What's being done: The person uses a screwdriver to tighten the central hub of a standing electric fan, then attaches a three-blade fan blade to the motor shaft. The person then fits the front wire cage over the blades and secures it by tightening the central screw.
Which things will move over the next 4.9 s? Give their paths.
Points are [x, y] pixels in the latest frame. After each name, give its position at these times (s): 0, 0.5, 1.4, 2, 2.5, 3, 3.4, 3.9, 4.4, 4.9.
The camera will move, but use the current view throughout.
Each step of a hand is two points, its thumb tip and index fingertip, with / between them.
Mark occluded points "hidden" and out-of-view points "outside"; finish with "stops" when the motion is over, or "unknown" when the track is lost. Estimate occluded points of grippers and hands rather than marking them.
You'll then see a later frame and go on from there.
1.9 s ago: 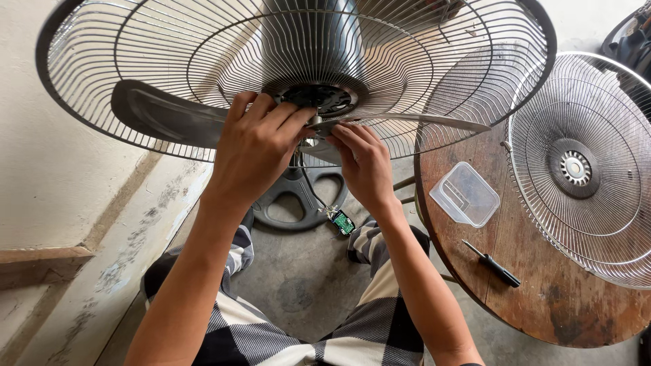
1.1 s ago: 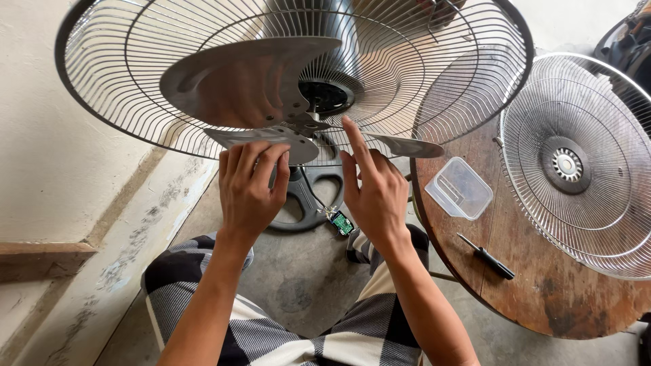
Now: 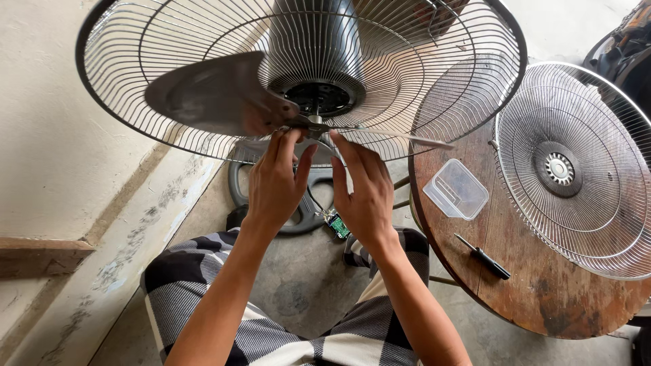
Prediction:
three-blade metal fan propeller: [308, 125] [310, 121] [304, 128] [306, 120] [301, 119] [296, 104] stops
front wire cage with center badge: [558, 168] [558, 168] [558, 168] [558, 168] [558, 168] [558, 168] [558, 168] [558, 168] [558, 168] [566, 181]
left hand: [314, 148]/[300, 132] [304, 128]/[298, 128] [293, 151]/[288, 151] [312, 129]/[307, 140] [318, 130]/[312, 149] [324, 145]/[317, 160] [369, 166]/[356, 174] [476, 213]/[467, 205] [508, 233]/[527, 212] [485, 198]/[482, 200]
right hand: [337, 161]/[336, 134] [341, 150]/[338, 123] [312, 189]/[326, 146] [329, 160]/[333, 120] [323, 165]/[335, 123] [330, 175]/[343, 134] [371, 185]/[381, 148] [497, 249]/[514, 226] [548, 290]/[575, 271] [538, 272]/[540, 268]

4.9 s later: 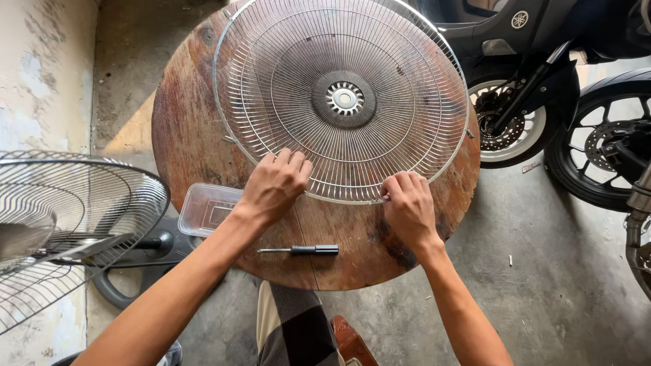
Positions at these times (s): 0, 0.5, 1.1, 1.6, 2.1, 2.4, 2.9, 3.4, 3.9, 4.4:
front wire cage with center badge: [344, 99] [344, 96] [351, 115] [376, 206] [442, 354] outside outside outside outside outside
left hand: [294, 167]/[293, 171] [294, 162]/[292, 168] [296, 180]/[297, 182] [309, 278]/[298, 269] outside outside outside outside outside outside
right hand: [389, 192]/[385, 188] [393, 180]/[396, 183] [414, 192]/[420, 199] [454, 278]/[471, 290] outside outside outside outside outside/[156, 288] [154, 308]/[157, 238]

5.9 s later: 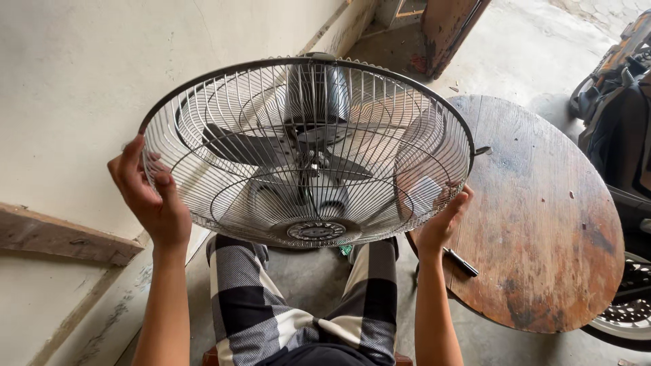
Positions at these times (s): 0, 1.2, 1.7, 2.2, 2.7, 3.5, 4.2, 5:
front wire cage with center badge: [310, 168] [316, 160] [310, 153] [306, 143] [300, 147] [298, 146] [292, 145] [295, 138]
rear wire cage: [310, 132] [310, 132] [310, 132] [310, 132] [310, 132] [310, 132] [312, 115] [313, 110]
left hand: [157, 170]/[141, 143] [190, 156]/[174, 129] [185, 144]/[170, 118] [173, 129]/[155, 102] [170, 131]/[151, 99] [170, 120]/[163, 85] [168, 117]/[163, 95] [226, 110]/[205, 72]
right hand: [463, 198]/[449, 187] [453, 189]/[437, 187] [445, 185]/[431, 188] [438, 171]/[444, 153] [437, 179]/[437, 167] [435, 184]/[431, 179] [431, 187]/[429, 182] [431, 190]/[428, 184]

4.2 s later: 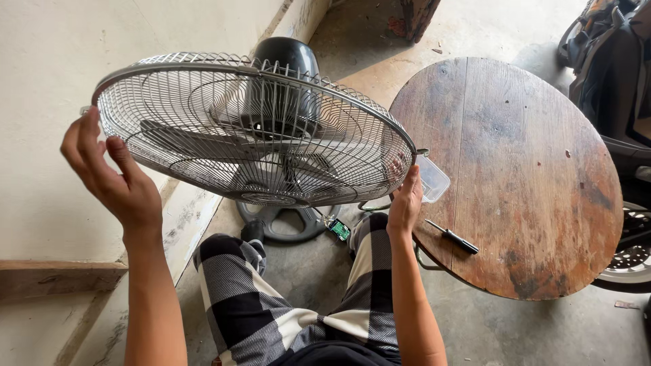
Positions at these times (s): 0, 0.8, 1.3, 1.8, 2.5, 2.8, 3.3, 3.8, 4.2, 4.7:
front wire cage with center badge: [259, 147] [262, 140] [268, 143] [277, 141] [274, 152] [274, 154] [274, 148] [271, 126] [273, 118] [281, 130]
rear wire cage: [267, 120] [270, 113] [274, 113] [278, 110] [275, 118] [274, 120] [272, 113] [269, 100] [275, 94] [280, 100]
left hand: [109, 139]/[96, 115] [171, 124]/[138, 83] [172, 138]/[153, 91] [227, 123]/[212, 67] [206, 155]/[183, 101] [202, 161]/[180, 107] [207, 140]/[184, 86] [203, 77]/[189, 16] [208, 65]/[196, 8] [196, 103]/[178, 52]
right hand: [417, 171]/[416, 163] [418, 174]/[415, 165] [420, 174]/[407, 158] [422, 176]/[418, 165] [419, 180]/[405, 162] [418, 180]/[409, 163] [421, 169]/[406, 155] [425, 160]/[427, 146] [427, 154]/[434, 142] [427, 163]/[435, 146]

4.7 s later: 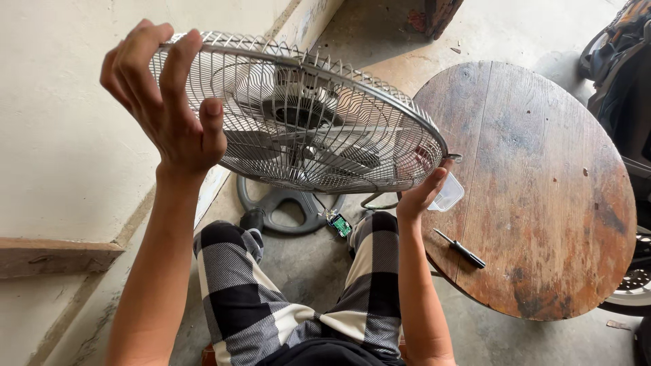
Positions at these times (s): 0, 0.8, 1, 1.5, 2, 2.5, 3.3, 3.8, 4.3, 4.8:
front wire cage with center badge: [295, 130] [287, 150] [285, 152] [283, 151] [282, 136] [288, 151] [275, 155] [299, 181] [288, 193] [282, 192]
rear wire cage: [300, 102] [297, 104] [296, 105] [295, 104] [292, 102] [293, 101] [286, 104] [297, 238] stops
left hand: [209, 100]/[192, 40] [198, 141]/[177, 83] [198, 144]/[172, 87] [194, 139]/[172, 84] [215, 98]/[199, 38] [200, 139]/[158, 79] [200, 102]/[159, 80] [192, 112]/[182, 128] [159, 150]/[167, 184] [157, 156]/[172, 187]
right hand: [444, 174]/[452, 155] [436, 180]/[427, 154] [435, 180]/[426, 153] [433, 175]/[425, 149] [438, 169]/[439, 151] [431, 172]/[430, 160] [433, 160]/[429, 159] [427, 171]/[416, 172] [408, 164]/[405, 165] [397, 157]/[395, 158]

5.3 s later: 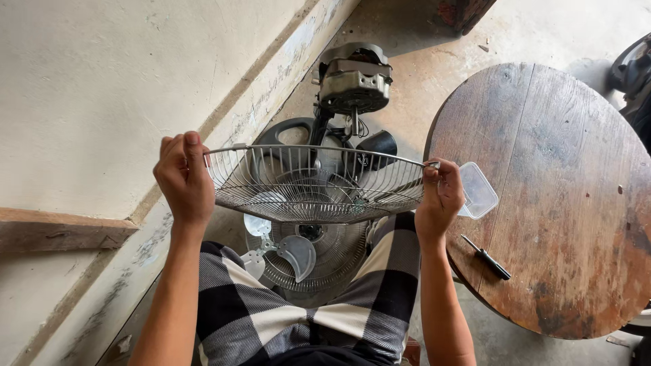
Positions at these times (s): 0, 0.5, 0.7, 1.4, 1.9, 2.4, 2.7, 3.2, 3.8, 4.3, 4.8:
front wire cage with center badge: [313, 186] [317, 183] [317, 183] [316, 224] [357, 247] [518, 283] outside outside [595, 243] [616, 236] [606, 229]
left hand: [190, 134]/[204, 166] [196, 131]/[210, 161] [195, 128]/[208, 159] [217, 162]/[201, 182] [272, 241]/[235, 189] [400, 247]/[362, 174] [551, 284]/[555, 186] [529, 251]/[550, 213] [469, 220]/[488, 209] [489, 224]/[503, 217] [427, 238]/[434, 227]
right hand: [430, 169]/[426, 169] [425, 170]/[423, 169] [424, 171]/[422, 171] [446, 198]/[439, 199] [551, 231]/[528, 233] outside outside outside [570, 331]/[595, 343] [569, 333]/[584, 326] [520, 324]/[534, 304]

